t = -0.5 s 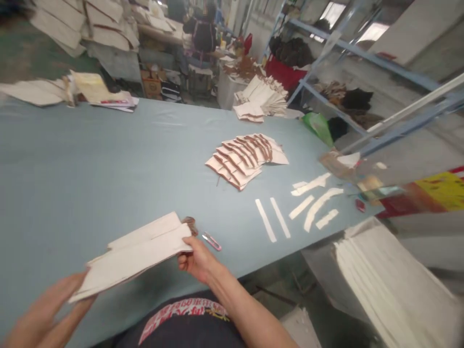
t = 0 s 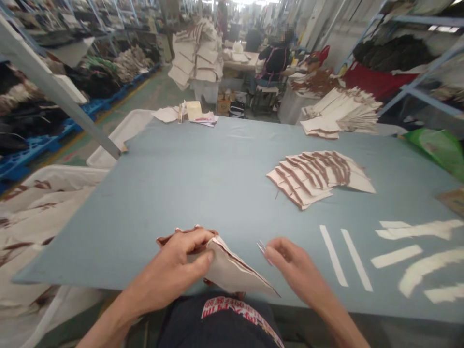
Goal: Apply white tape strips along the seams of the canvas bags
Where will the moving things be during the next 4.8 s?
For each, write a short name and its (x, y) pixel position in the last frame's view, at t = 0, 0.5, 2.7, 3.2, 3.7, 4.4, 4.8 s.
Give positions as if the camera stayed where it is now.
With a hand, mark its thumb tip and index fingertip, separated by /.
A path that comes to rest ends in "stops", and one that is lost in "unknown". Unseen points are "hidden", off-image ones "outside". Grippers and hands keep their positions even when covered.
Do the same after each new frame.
cream canvas bag with brown lining: (225, 266) (225, 270) hidden hidden (268, 248) (240, 277) (233, 286)
white tape strip: (333, 255) (333, 255) (333, 255) (322, 228) (312, 235) (255, 259) (240, 258)
left hand: (211, 252)/(215, 265) (219, 254)/(220, 274) unknown
right hand: (261, 255)/(266, 261) (216, 254)/(229, 258) (315, 233)/(315, 233) (321, 226)/(325, 225) (318, 227)/(316, 229) (253, 264)/(250, 254) (243, 258)/(248, 271)

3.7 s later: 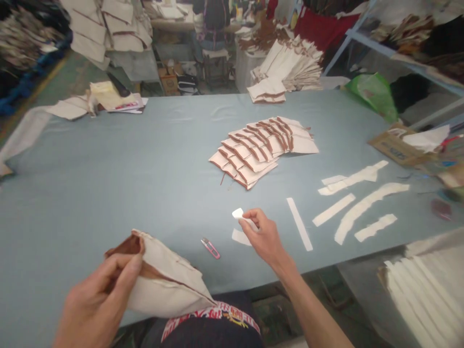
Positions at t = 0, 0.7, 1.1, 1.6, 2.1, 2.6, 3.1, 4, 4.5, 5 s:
cream canvas bag with brown lining: (158, 278) outside outside outside outside outside outside outside outside outside
white tape strip: (241, 227) (132, 304) (103, 314) (125, 316) (99, 336) (124, 312) (124, 312) (129, 314) (129, 315) (136, 308)
left hand: (143, 260)/(142, 274) outside outside outside outside outside outside outside outside outside
right hand: (241, 220)/(243, 220) (75, 345)/(75, 329) outside outside/(99, 347) outside outside outside outside outside (67, 339)/outside

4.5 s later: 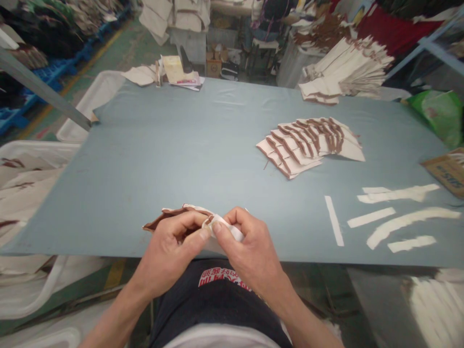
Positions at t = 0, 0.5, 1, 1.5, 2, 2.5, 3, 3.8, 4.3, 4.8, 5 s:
cream canvas bag with brown lining: (199, 234) (201, 229) (190, 240) (189, 242) (208, 261) (211, 318) (218, 337) (237, 306) (226, 307) (218, 287) (220, 282)
white tape strip: (228, 230) (231, 228) (206, 255) (204, 256) (222, 303) outside outside (229, 342) outside (225, 330) (227, 325)
left hand: (213, 225)/(214, 238) (215, 222)/(213, 239) (196, 230)/(191, 253) (193, 233)/(190, 253) (201, 252)/(193, 272) (204, 289)/(184, 315) (208, 306)/(191, 333) (219, 260)/(213, 276) (217, 271)/(212, 297) (200, 257)/(214, 266) (201, 265)/(226, 265)
right hand: (216, 225)/(225, 238) (217, 221)/(224, 235) (202, 242)/(210, 251) (201, 242)/(208, 252) (229, 239)/(228, 244) (211, 290)/(203, 295) (220, 290)/(213, 309) (235, 253)/(233, 265) (232, 274)/(236, 276) (224, 265)/(228, 269) (228, 266)/(230, 266)

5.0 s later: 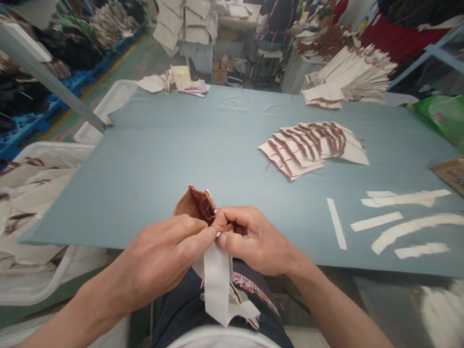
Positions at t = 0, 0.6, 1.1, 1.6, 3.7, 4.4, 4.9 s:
cream canvas bag with brown lining: (213, 255) (224, 252) (223, 254) (231, 250) (213, 236) (235, 273) (232, 262)
white tape strip: (218, 290) (240, 287) (234, 287) (237, 285) (196, 260) (174, 272) (150, 284)
left hand: (198, 241)/(219, 241) (213, 229)/(220, 243) (217, 239)/(205, 251) (232, 226)/(219, 251) (174, 217)/(146, 240) (212, 311)/(164, 319) (197, 223)/(197, 216)
right hand: (221, 243)/(223, 243) (243, 237)/(238, 246) (238, 234)/(235, 244) (240, 235)/(242, 247) (238, 272)/(227, 264) (232, 207)/(218, 228) (266, 217)/(270, 227)

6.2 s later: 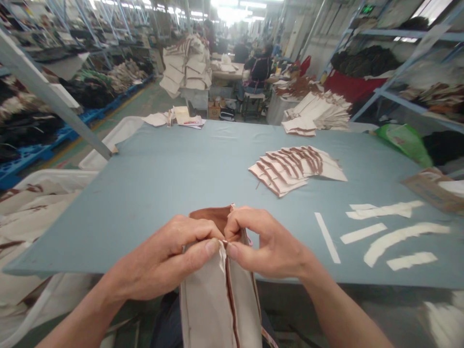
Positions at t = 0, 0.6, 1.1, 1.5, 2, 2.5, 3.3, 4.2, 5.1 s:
cream canvas bag with brown lining: (220, 285) (218, 292) (223, 292) (222, 292) (219, 291) (217, 286) (210, 282) (231, 260) (216, 244)
left hand: (217, 243)/(214, 265) (208, 249)/(206, 269) (215, 245)/(206, 266) (202, 241)/(209, 252) (206, 240)/(208, 254) (197, 249)/(214, 248) (205, 244)/(186, 253) (245, 220)/(211, 238) (214, 218)/(184, 230)
right hand: (225, 245)/(237, 251) (219, 244)/(227, 254) (221, 243)/(225, 248) (225, 243)/(223, 245) (225, 241)/(226, 245) (218, 242)/(218, 246) (217, 248)/(219, 249) (234, 230)/(238, 239) (230, 206)/(231, 220)

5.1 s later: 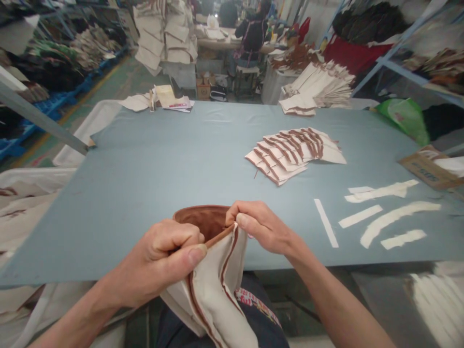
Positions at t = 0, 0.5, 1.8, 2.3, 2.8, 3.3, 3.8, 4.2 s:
cream canvas bag with brown lining: (214, 276) (208, 261) (221, 271) (208, 273) (218, 281) (222, 295) (218, 293) (219, 292)
left hand: (210, 245)/(170, 265) (177, 207)/(156, 229) (207, 238)/(210, 247) (191, 232)/(198, 243) (193, 237)/(199, 246) (189, 247)/(192, 257) (203, 250)/(200, 263) (201, 251)/(204, 263)
right hand: (229, 218)/(230, 231) (236, 216)/(248, 228) (220, 235)/(231, 228) (213, 235)/(217, 239) (219, 240)/(230, 242) (219, 247)/(226, 257) (227, 245)/(223, 252) (229, 244)/(224, 250)

